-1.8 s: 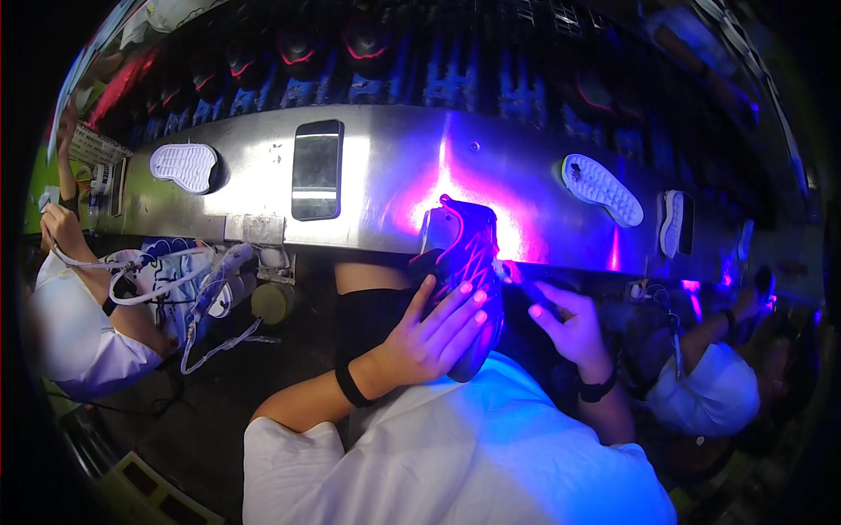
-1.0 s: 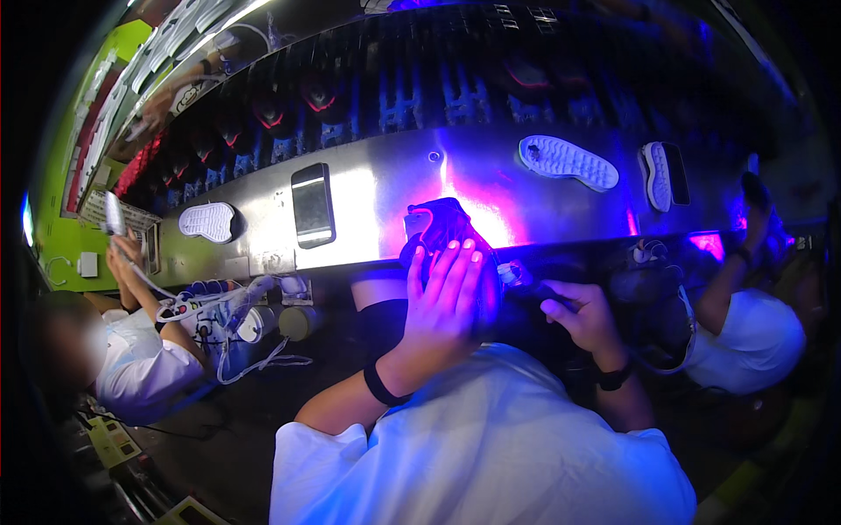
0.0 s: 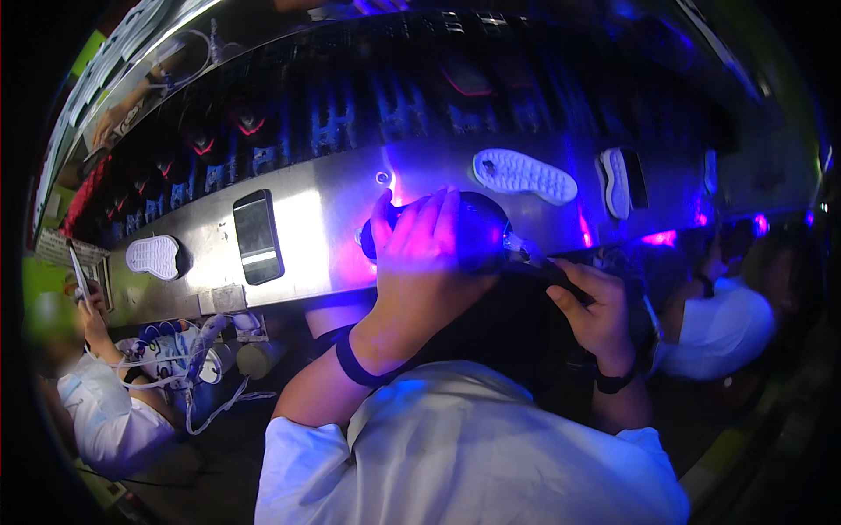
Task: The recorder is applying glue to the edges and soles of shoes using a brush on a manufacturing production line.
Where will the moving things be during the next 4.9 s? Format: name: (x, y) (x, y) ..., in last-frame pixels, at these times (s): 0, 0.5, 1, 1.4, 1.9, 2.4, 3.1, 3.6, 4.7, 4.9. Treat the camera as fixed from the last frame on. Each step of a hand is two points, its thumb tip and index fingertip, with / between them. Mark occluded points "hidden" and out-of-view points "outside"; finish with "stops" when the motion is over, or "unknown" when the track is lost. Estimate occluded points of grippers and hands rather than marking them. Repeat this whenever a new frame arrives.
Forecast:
black shoe upper with red trim: (447, 232) (441, 213) (444, 269) (446, 286) (457, 292) (432, 285) (454, 280) (458, 271) (412, 257) (425, 266)
glue brush with dark handle: (541, 264) (523, 216) (523, 236) (513, 252) (521, 249) (518, 294) (568, 290) (558, 251) (517, 257) (516, 261)
left hand: (489, 258)/(455, 187) (411, 255)/(415, 167) (453, 353)/(444, 238) (470, 337)/(461, 261) (485, 313)/(472, 259) (446, 298)/(426, 253) (444, 258)/(458, 258) (405, 267)/(461, 276) (427, 296)/(409, 210) (457, 308)/(442, 219)
right hand: (548, 291)/(553, 260) (521, 243)/(519, 218) (536, 266)/(526, 234) (527, 282)/(518, 257) (529, 273)/(528, 250) (527, 321)/(517, 297) (575, 316)/(571, 284) (573, 277)/(564, 242) (534, 285)/(535, 243) (536, 291)/(540, 254)

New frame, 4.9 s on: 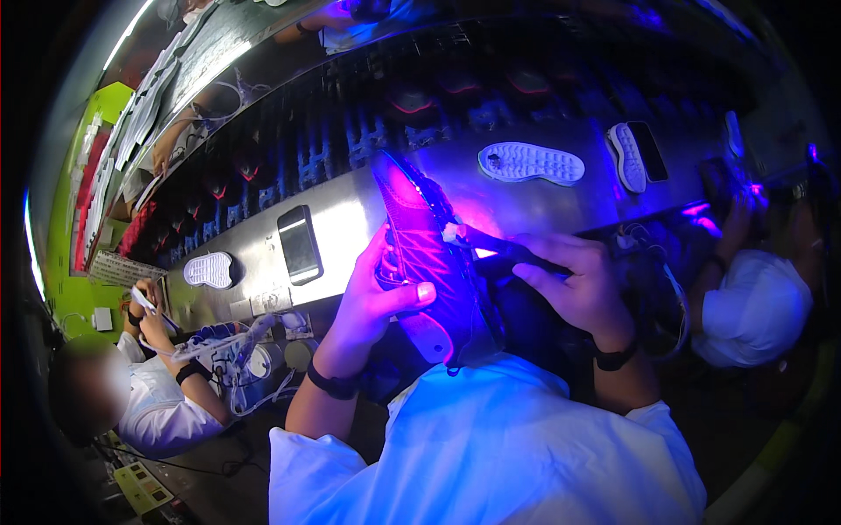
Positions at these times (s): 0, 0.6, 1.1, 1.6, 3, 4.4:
black shoe upper with red trim: (431, 262) (430, 263) (316, 149) (317, 119) stops
glue brush with dark handle: (494, 245) (486, 198) (531, 224) (591, 217) (569, 223) (504, 221)
black shoe upper with red trim: (411, 98) (411, 98) (411, 98) (411, 98) (433, 100) (436, 266)
left hand: (431, 291)/(423, 216) (395, 309)/(419, 228) (314, 136)/(289, 138) (365, 103)/(371, 112) (383, 119)/(390, 119) (471, 314)/(465, 286)
right hand: (520, 273)/(516, 236) (499, 232)/(494, 188) (544, 256)/(540, 225) (591, 251)/(595, 229) (570, 246)/(576, 227) (515, 235)/(515, 221)

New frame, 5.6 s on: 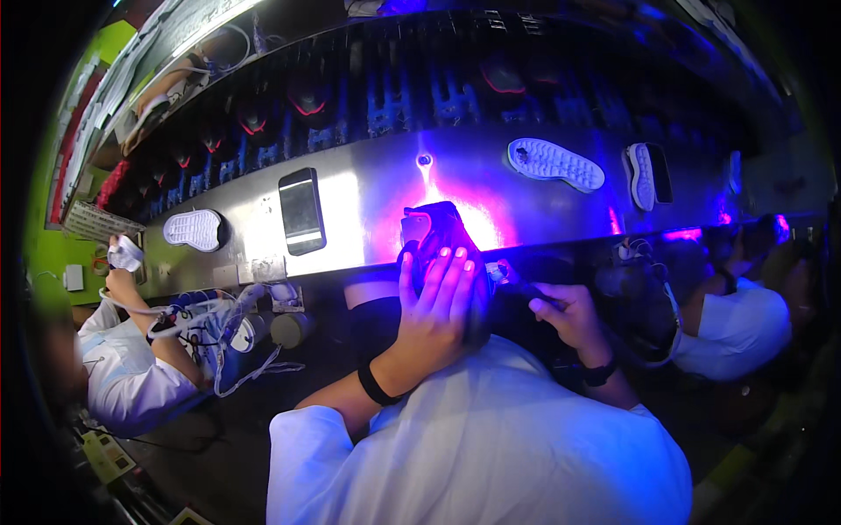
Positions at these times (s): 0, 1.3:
glue brush with dark handle: (523, 286) (579, 210)
black shoe upper with red trim: (447, 260) (488, 190)
left hand: (473, 310)/(467, 265) (538, 215)/(498, 160)
right hand: (529, 305)/(524, 286) (580, 238)/(582, 214)

